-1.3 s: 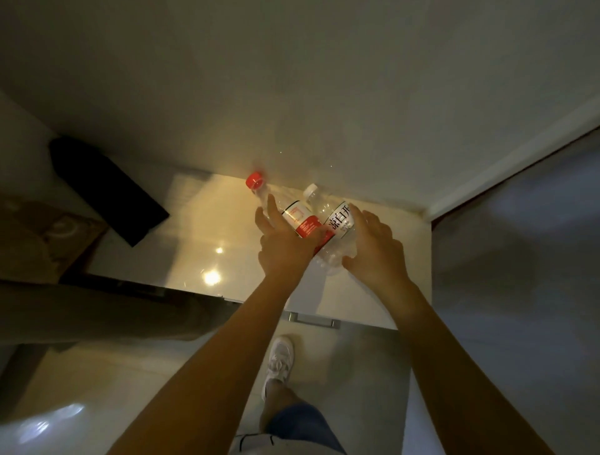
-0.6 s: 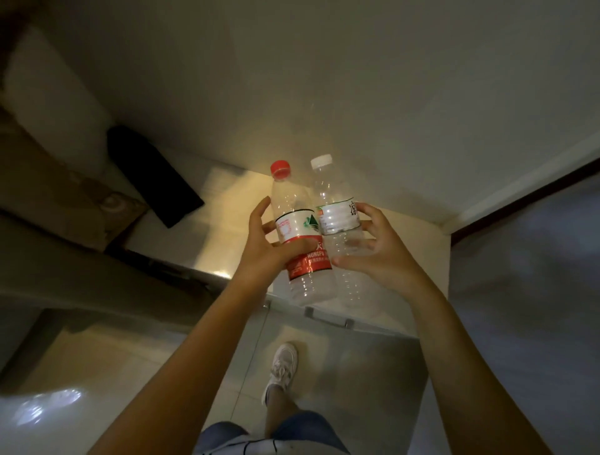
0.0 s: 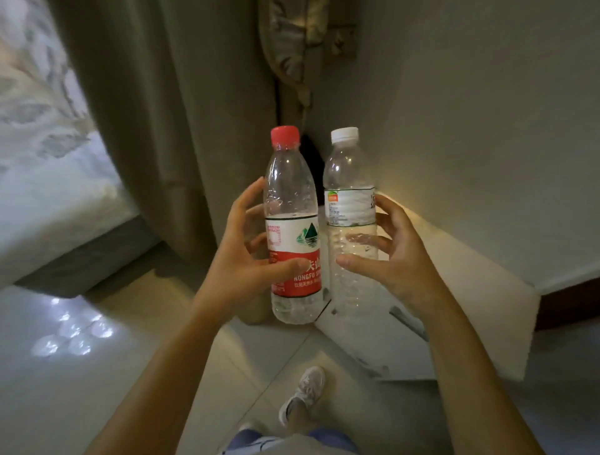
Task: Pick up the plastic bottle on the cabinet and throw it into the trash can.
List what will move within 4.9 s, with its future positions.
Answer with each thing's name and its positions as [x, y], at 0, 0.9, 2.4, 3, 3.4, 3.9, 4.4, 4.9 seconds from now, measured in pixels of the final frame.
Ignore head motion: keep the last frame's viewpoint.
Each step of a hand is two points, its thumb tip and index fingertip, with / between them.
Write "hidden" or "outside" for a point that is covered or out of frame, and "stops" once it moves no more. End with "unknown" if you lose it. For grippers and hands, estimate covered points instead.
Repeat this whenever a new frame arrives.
red-capped plastic bottle with red and white label: [293, 233] outside hidden hidden hidden hidden hidden outside
white-capped clear plastic bottle: [351, 223] outside hidden hidden hidden hidden outside outside
right hand: [337, 259]/[366, 193] outside unknown

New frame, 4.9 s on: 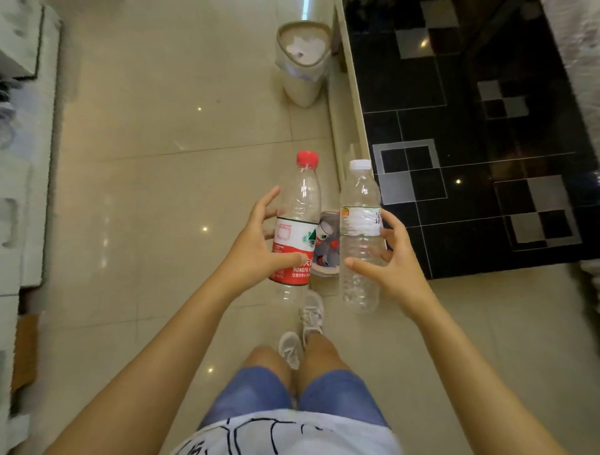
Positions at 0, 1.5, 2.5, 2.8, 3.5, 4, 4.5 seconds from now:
red-capped plastic bottle with red and white label: [296, 232] [314, 225] hidden hidden hidden hidden hidden
white-capped clear plastic bottle: [361, 236] [333, 245] stops
round trash can with tan rim and bluish liner: [327, 246] [327, 246] [332, 248] [330, 250] [327, 196] [322, 167] [318, 162]
left hand: [307, 257]/[281, 186] [315, 227]/[319, 208] [312, 170]/[330, 160] [311, 166]/[330, 158] [304, 141]/[320, 131] [302, 95]/[318, 81] [301, 76]/[309, 67]
right hand: [345, 264]/[376, 209] [318, 236]/[332, 228] [308, 202]/[325, 204] [316, 197]/[328, 202] [305, 157]/[313, 154] [292, 126]/[308, 118] [296, 116]/[312, 110]

